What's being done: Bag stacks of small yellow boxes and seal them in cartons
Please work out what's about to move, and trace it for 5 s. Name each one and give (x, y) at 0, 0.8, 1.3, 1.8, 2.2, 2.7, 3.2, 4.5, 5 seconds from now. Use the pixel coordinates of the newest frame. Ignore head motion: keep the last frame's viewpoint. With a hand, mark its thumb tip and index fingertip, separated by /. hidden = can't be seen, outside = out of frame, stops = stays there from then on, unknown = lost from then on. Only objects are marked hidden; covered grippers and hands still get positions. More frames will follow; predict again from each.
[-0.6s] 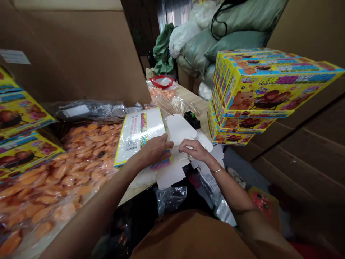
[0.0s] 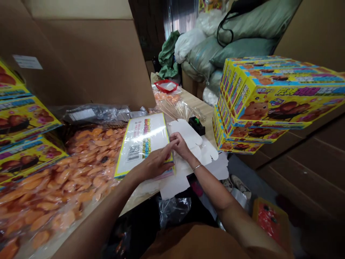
bagged bundle of yellow boxes with white top: (144, 145) (143, 145) (139, 148) (136, 150) (138, 147) (142, 147) (141, 147) (140, 148) (134, 154)
left hand: (170, 161)/(177, 141) (116, 204)/(120, 202) (128, 199)/(126, 190) (103, 209)/(108, 219) (126, 197)/(127, 201) (127, 203)/(124, 211) (113, 213)/(114, 219) (102, 212)/(103, 216) (144, 208)/(147, 210)
right hand: (167, 142)/(172, 138) (128, 183)/(122, 186) (126, 184)/(132, 185) (126, 184)/(132, 183) (128, 185)/(134, 185) (129, 189)/(134, 185) (128, 189)/(135, 186) (133, 185)/(139, 184) (141, 189)/(146, 186)

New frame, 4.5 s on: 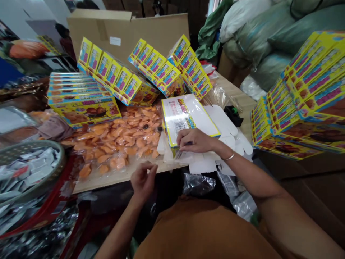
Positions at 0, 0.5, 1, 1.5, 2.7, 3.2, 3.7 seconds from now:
bagged bundle of yellow boxes with white top: (188, 121) (182, 126) (178, 127) (179, 127) (187, 126) (191, 125) (191, 126)
left hand: (153, 164)/(153, 168) (182, 172)/(184, 175) (165, 167)/(172, 173) (172, 163)/(175, 161) (177, 156)/(178, 159) (182, 157)/(178, 156) (182, 153)/(175, 154)
right hand: (179, 151)/(182, 152) (187, 156)/(189, 155) (186, 158)/(187, 157) (186, 158)/(188, 157) (186, 160)/(191, 160) (185, 158)/(195, 159) (188, 153)/(190, 143)

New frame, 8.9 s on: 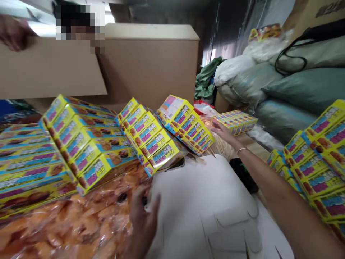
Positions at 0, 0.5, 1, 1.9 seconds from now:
bundle of six yellow boxes: (186, 124) hidden hidden (209, 167)
bundle of six yellow boxes: (150, 137) (152, 139) (174, 182) outside
left hand: (159, 193)/(153, 186) (161, 160)/(162, 156) (198, 226)/(191, 204) (56, 198)/(60, 201)

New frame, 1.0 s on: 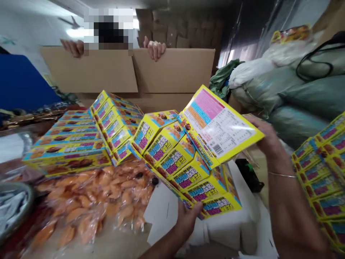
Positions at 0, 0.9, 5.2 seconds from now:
bundle of six yellow boxes: hidden (213, 156) (140, 174)
bundle of six yellow boxes: (183, 167) (195, 205) (195, 205)
left hand: (200, 201)/(195, 187) (105, 160)/(106, 164) outside

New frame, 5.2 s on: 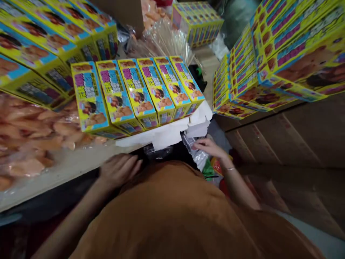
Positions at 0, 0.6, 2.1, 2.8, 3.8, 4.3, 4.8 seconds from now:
bundle of six yellow boxes: (137, 94) (137, 94) (144, 129) (154, 141) stops
clear plastic bag: (196, 150) (162, 172) (128, 183) outside (150, 243) outside (124, 250)
left hand: (143, 158)/(138, 152) (154, 170)/(146, 168) (100, 155)/(87, 171) unknown
right hand: (194, 145)/(193, 150) (183, 153)/(180, 151) (178, 158)/(184, 141) outside/(201, 230) (256, 213)/(228, 209) outside unknown

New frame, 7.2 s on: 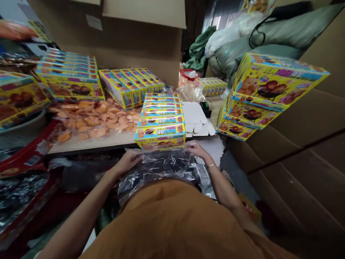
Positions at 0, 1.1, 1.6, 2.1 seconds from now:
bundle of six yellow boxes: (161, 120) (161, 120) (169, 120) (169, 122)
clear plastic bag: (159, 171) (168, 163) (169, 160) (166, 153)
left hand: (145, 158)/(143, 159) (145, 155)/(137, 159) (148, 119)/(145, 126) (149, 110)/(147, 118)
right hand: (185, 149)/(186, 150) (197, 144)/(194, 144) unknown

